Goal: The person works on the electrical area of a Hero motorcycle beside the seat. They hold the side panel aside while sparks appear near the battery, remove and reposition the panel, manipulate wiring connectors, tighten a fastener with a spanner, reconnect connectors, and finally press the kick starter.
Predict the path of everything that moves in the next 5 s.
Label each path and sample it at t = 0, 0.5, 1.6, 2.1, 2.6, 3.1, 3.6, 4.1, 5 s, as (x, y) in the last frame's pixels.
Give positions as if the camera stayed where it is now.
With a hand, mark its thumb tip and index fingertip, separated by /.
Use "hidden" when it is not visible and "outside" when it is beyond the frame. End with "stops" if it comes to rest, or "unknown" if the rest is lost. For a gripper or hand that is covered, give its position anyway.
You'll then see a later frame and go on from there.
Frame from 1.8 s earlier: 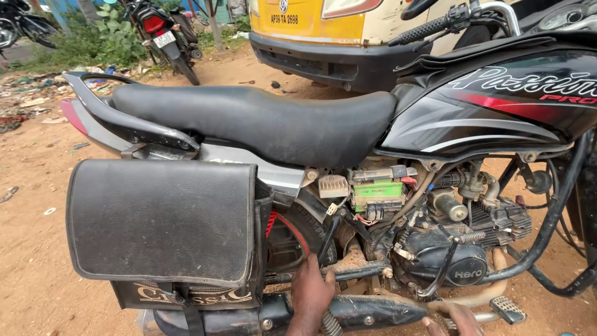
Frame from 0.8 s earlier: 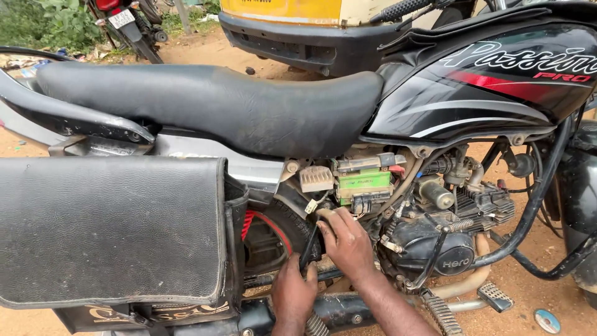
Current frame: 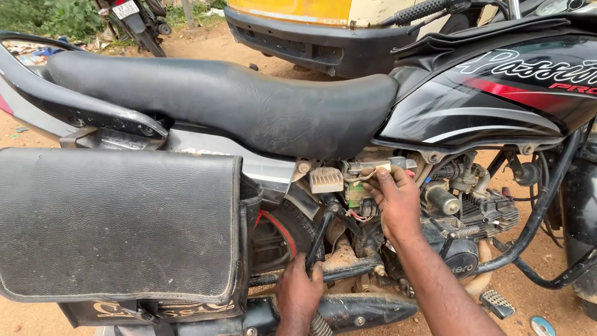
white plastic wiring connector: (383, 168) (324, 216) (327, 204) (336, 209) (342, 209) (339, 208) (320, 199) (328, 198) (332, 202)
left hand: (317, 266)/(302, 258) (312, 266)/(299, 258) (313, 268)/(301, 264) (314, 274)/(303, 266) (326, 268)/(311, 247) (330, 217)/(332, 196) (318, 204)/(321, 198) (318, 202)/(323, 201) (322, 202)/(321, 210)
right hand: (382, 170)/(374, 170) (327, 220)/(325, 204) (330, 211)/(341, 203) (334, 212)/(342, 208) (344, 211)/(351, 199) (337, 214)/(339, 200) (347, 208)/(343, 198) (334, 222)/(336, 201) (326, 231)/(336, 205)

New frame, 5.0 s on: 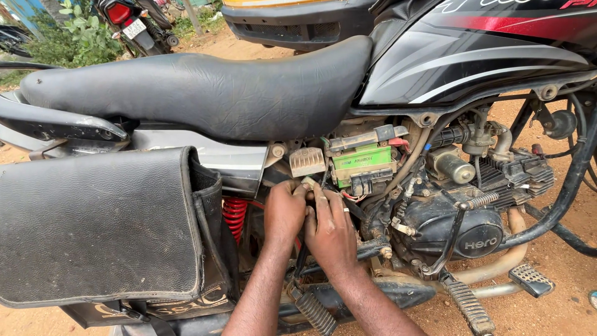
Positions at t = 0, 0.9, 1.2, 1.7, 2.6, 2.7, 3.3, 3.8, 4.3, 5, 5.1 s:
left hand: (306, 185)/(308, 193) (304, 183)/(306, 189) (309, 183)/(306, 185) (306, 181)/(304, 186) (304, 182)/(301, 179) (305, 183)/(301, 180) (304, 184)/(297, 179) (301, 182)/(288, 188) (303, 184)/(290, 189) (303, 185)/(289, 195) (303, 185)/(290, 195)
right hand: (312, 213)/(318, 186) (309, 213)/(314, 189) (306, 215)/(316, 189) (306, 218)/(315, 191) (309, 212)/(315, 188) (309, 213)/(314, 188) (306, 216)/(312, 188) (310, 213)/(314, 190) (315, 198)/(318, 185) (312, 203)/(318, 185) (312, 203)/(318, 185)

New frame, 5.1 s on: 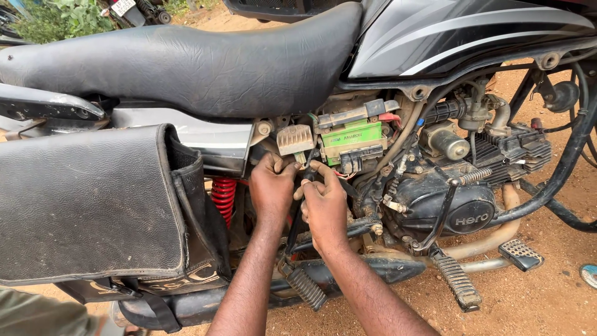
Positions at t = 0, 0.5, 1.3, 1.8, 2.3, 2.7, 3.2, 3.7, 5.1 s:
left hand: (297, 164)/(283, 175) (304, 159)/(289, 166) (301, 163)/(285, 165) (298, 164)/(284, 173) (297, 165)/(284, 177) (299, 166)/(286, 171) (303, 167)/(289, 170) (300, 164)/(295, 162) (286, 166)/(287, 163)
right hand: (306, 183)/(313, 164) (310, 179)/(311, 164) (308, 186)/(311, 165) (307, 187)/(308, 166) (305, 189)/(312, 165) (313, 182)/(318, 157) (310, 175)/(307, 167) (303, 181)/(315, 163) (296, 173)/(301, 167)

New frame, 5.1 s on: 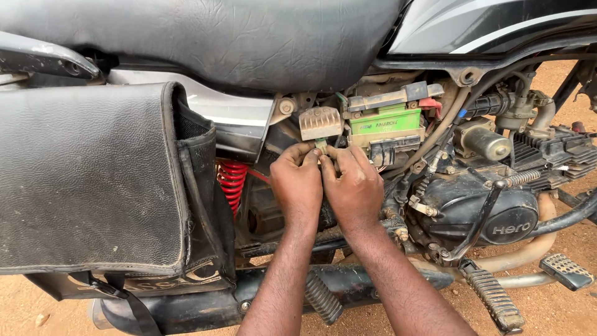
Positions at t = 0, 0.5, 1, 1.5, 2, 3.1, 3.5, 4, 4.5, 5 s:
white plastic wiring connector: (321, 147) (317, 147) (337, 151) (338, 83) (333, 127) stops
left hand: (314, 149)/(314, 146) (313, 154)/(308, 146) (325, 162)/(318, 157) (310, 211)/(309, 200) (295, 262)/(292, 233) outside/(326, 294) (329, 334)/(329, 302) (328, 316)/(335, 290) (340, 310)/(331, 301) (347, 298)/(336, 299)
right hand: (326, 159)/(332, 152) (351, 158)/(351, 149) (336, 163)/(341, 145) (343, 102)/(350, 90) (374, 148)/(376, 136) (345, 262)/(341, 247) (391, 212)/(385, 205) (360, 221)/(361, 211) (365, 205)/(361, 198) (382, 188)/(374, 178)

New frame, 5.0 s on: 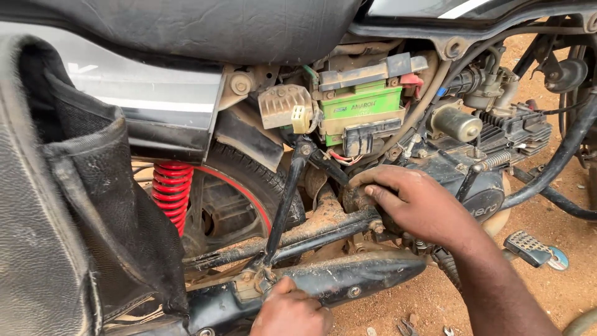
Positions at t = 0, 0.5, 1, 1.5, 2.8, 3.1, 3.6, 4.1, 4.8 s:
left hand: (327, 321)/(315, 324) (354, 320)/(334, 306) (357, 320)/(337, 310) (362, 318)/(340, 309) (354, 313)/(336, 308) (355, 317)/(334, 316) (362, 317)/(342, 309) stops
right hand: (366, 196)/(355, 182) (337, 324)/(328, 290) (353, 275)/(354, 259) (362, 270)/(358, 257) (422, 228)/(430, 205) (423, 228)/(428, 209) (386, 253)/(386, 236) (380, 280)/(376, 266) (402, 256)/(402, 227)

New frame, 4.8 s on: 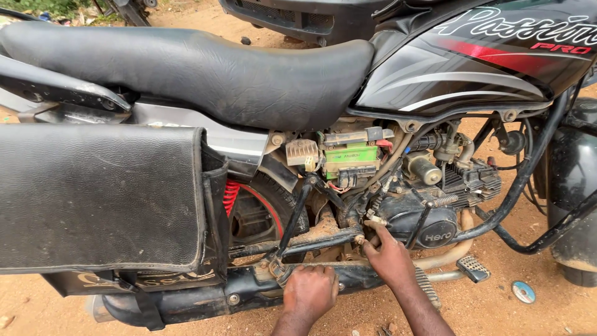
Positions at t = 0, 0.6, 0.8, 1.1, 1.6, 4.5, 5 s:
left hand: (338, 278)/(325, 276) (339, 279)/(326, 275) (338, 282)/(326, 277) (336, 280)/(325, 277) (348, 278)/(337, 270) unknown
right hand: (363, 244)/(366, 227) (359, 251)/(363, 221) (358, 251)/(363, 221) (360, 249)/(365, 222) (369, 241)/(403, 206) unknown

